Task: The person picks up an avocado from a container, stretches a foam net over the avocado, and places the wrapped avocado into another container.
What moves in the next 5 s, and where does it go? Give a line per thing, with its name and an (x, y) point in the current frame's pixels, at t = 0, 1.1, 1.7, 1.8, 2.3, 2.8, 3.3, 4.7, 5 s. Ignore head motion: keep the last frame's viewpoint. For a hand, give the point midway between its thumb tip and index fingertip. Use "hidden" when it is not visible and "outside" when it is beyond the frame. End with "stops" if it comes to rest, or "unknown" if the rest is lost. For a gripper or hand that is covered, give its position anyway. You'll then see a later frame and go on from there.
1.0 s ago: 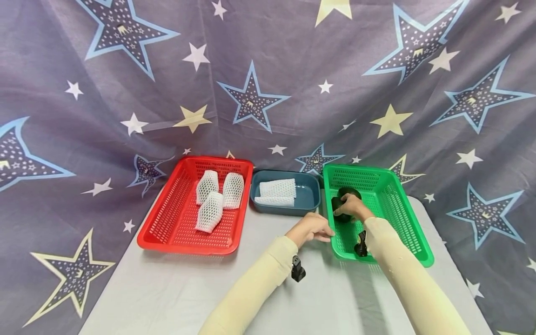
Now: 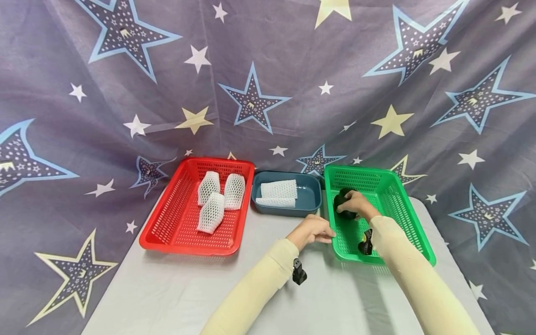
dark green avocado: (344, 207) (330, 184) (307, 197) (305, 199) (300, 199) (298, 195) (298, 196) (293, 209) (291, 216)
left hand: (327, 231) (321, 226) (287, 190) (287, 190) (284, 191) (282, 190) (280, 189) (277, 200) (275, 207)
right hand: (333, 203) (323, 184) (301, 197) (298, 199) (297, 196) (300, 194) (299, 196) (297, 205) (294, 213)

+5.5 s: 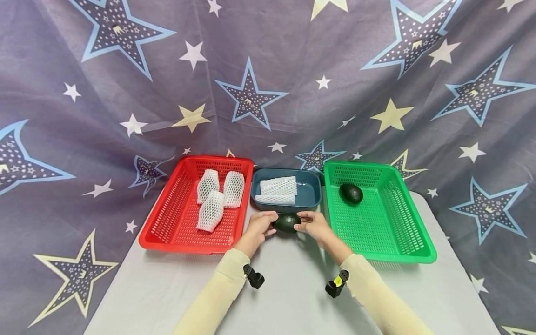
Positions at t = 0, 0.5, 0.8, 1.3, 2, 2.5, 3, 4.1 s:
right hand: (288, 220) (288, 222) (289, 223) (289, 224) (289, 221) (290, 220) (285, 198) (283, 197)

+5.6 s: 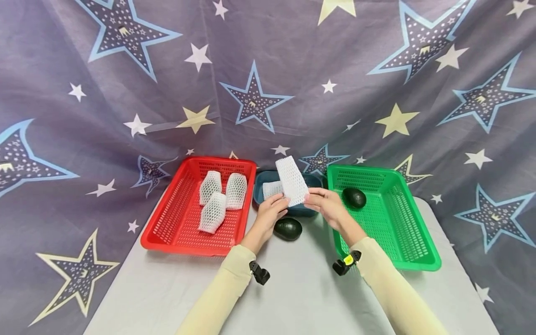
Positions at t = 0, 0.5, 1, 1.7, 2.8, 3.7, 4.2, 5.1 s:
white foam net sleeve: (291, 181) (294, 188) (291, 190) (296, 205) (289, 209) (299, 210) (295, 211) (300, 222)
left hand: (279, 196) (284, 200) (280, 197) (284, 203) (282, 207) (283, 206) (281, 208) (281, 216)
right hand: (298, 194) (293, 202) (292, 200) (287, 203) (291, 204) (297, 207) (299, 211) (300, 226)

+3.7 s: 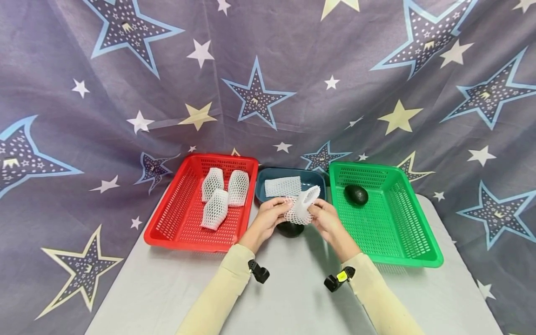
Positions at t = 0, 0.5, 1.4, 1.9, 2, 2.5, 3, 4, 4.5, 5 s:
white foam net sleeve: (301, 207) (297, 208) (302, 219) (295, 219) (295, 219) (293, 219) (288, 216) (289, 216) stops
left hand: (285, 203) (283, 205) (283, 213) (278, 213) (276, 213) (273, 213) (269, 215) (274, 218) stops
right hand: (299, 204) (301, 208) (302, 223) (298, 224) (297, 224) (293, 225) (293, 221) (297, 215) (299, 218) (298, 221)

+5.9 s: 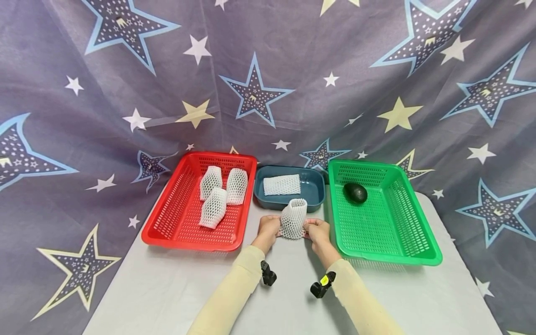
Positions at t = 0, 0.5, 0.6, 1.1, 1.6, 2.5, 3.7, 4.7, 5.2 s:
dark green avocado: (292, 224) (293, 224) (293, 224) (295, 223) (295, 219) (292, 218) (288, 205) (291, 196) (290, 191)
white foam net sleeve: (293, 220) (294, 220) (294, 220) (297, 219) (296, 217) (292, 215) (288, 202) (291, 194) (290, 190)
left hand: (276, 220) (276, 221) (276, 222) (277, 215) (279, 215) (276, 215) (280, 207) (279, 203) (278, 199)
right hand: (296, 223) (297, 222) (297, 222) (297, 219) (297, 219) (292, 221) (289, 215) (291, 213) (290, 206)

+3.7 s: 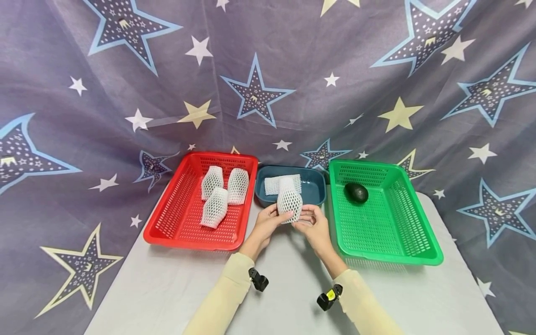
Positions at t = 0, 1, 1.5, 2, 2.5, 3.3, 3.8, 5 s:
dark green avocado: (289, 205) (292, 196) (290, 191) (298, 189) (297, 191) (293, 192) (279, 187) (227, 181)
white foam net sleeve: (289, 202) (292, 194) (290, 190) (298, 188) (297, 190) (293, 191) (279, 186) (227, 180)
left hand: (281, 207) (280, 202) (279, 199) (280, 195) (287, 195) (283, 194) (274, 188) (220, 181)
right hand: (290, 215) (291, 212) (291, 206) (301, 195) (302, 195) (297, 195) (284, 190) (247, 209)

